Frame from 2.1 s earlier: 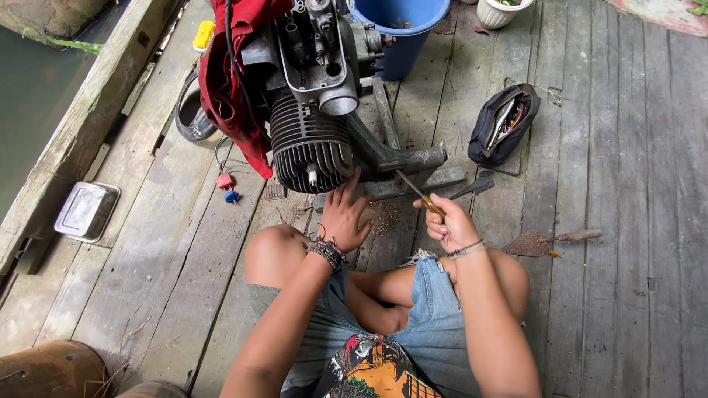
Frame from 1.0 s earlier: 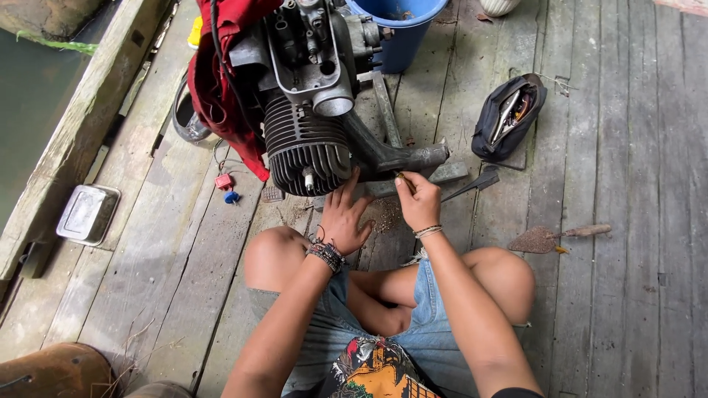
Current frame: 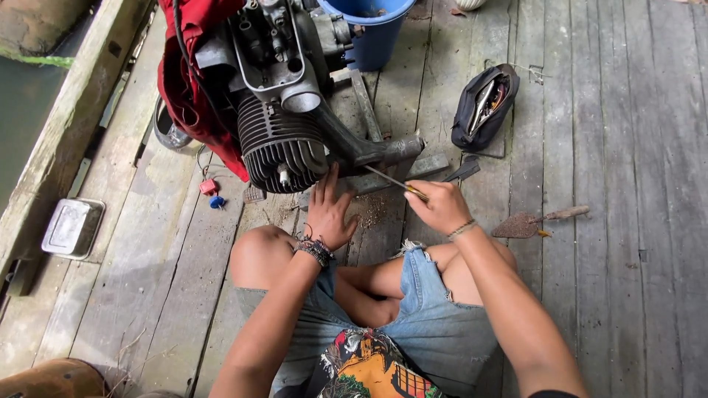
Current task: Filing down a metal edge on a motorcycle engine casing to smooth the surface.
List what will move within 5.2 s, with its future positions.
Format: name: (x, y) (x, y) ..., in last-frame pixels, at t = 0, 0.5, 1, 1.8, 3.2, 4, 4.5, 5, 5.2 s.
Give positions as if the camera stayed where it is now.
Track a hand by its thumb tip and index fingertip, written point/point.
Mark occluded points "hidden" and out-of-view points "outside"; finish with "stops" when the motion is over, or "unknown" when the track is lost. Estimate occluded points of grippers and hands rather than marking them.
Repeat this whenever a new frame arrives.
metal hand file with yellow-black handle: (400, 185) (398, 191) (388, 199) (395, 203) (395, 206) (395, 208) (397, 210) (396, 203) (396, 209)
right hand: (411, 195)/(407, 185) (416, 210)/(412, 198) (404, 221)/(400, 215) (407, 229)/(398, 225) (409, 234)/(401, 232) (405, 236)/(399, 233) (403, 237)/(408, 228) stops

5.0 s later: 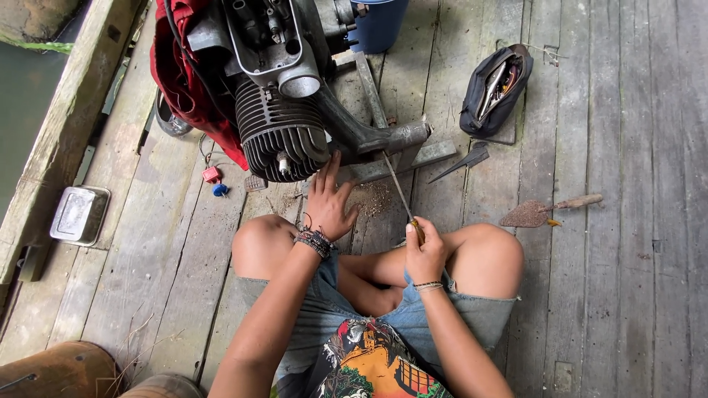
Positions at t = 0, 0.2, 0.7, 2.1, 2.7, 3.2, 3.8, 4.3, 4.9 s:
metal hand file with yellow-black handle: (400, 193) (400, 200) (400, 191) (398, 204) (395, 207) (394, 200) (401, 178) (395, 176) (391, 161)
right hand: (410, 228)/(415, 219) (409, 230)/(412, 221) (411, 229)/(413, 220) (406, 231)/(407, 223) (401, 230)/(400, 222) (404, 221)/(402, 215) (402, 185)/(400, 178) (398, 183)/(396, 177) (393, 171)/(396, 158)

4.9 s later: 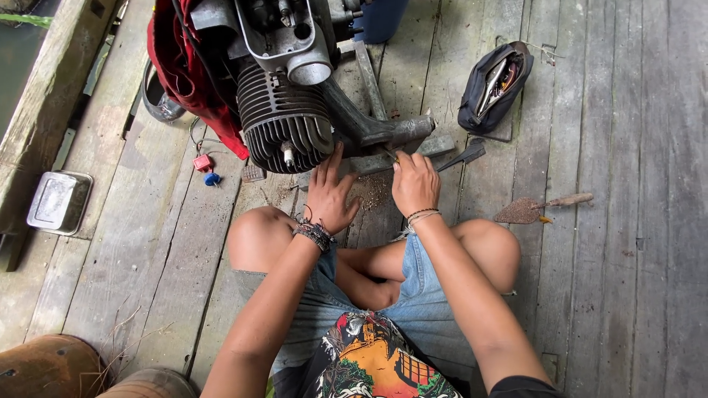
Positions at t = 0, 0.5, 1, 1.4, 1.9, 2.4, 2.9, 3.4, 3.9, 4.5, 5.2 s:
metal hand file with yellow-black handle: (394, 156) (400, 160) (411, 167) (396, 166) (401, 167) (411, 169) (404, 180) (401, 190) stops
right hand: (396, 166)/(399, 154) (409, 170)/(406, 160) (425, 181)/(421, 171) (405, 179)/(397, 169) (415, 184)/(407, 171) (425, 187)/(417, 174) (417, 198)/(408, 183) (412, 207)/(406, 193) (416, 216)/(408, 203) stops

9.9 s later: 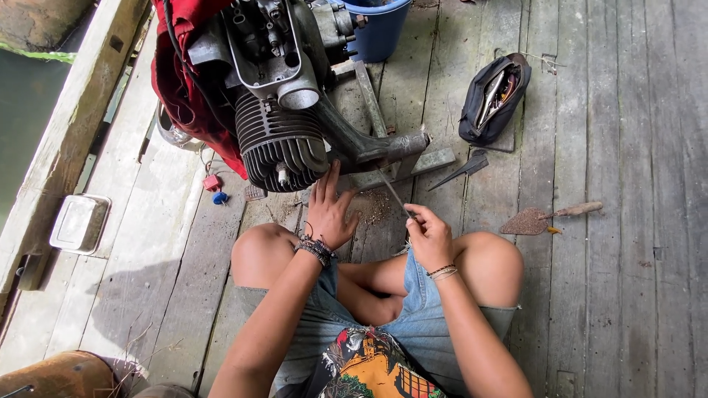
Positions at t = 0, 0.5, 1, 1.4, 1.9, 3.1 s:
metal hand file with yellow-black handle: (397, 199) (395, 199) (391, 199) (397, 194) (392, 195) (393, 185)
right hand: (413, 224)/(406, 208) (411, 222)/(403, 208) (407, 221)/(400, 207) (409, 215)/(402, 200) (407, 214)/(397, 200) (401, 198)/(392, 185)

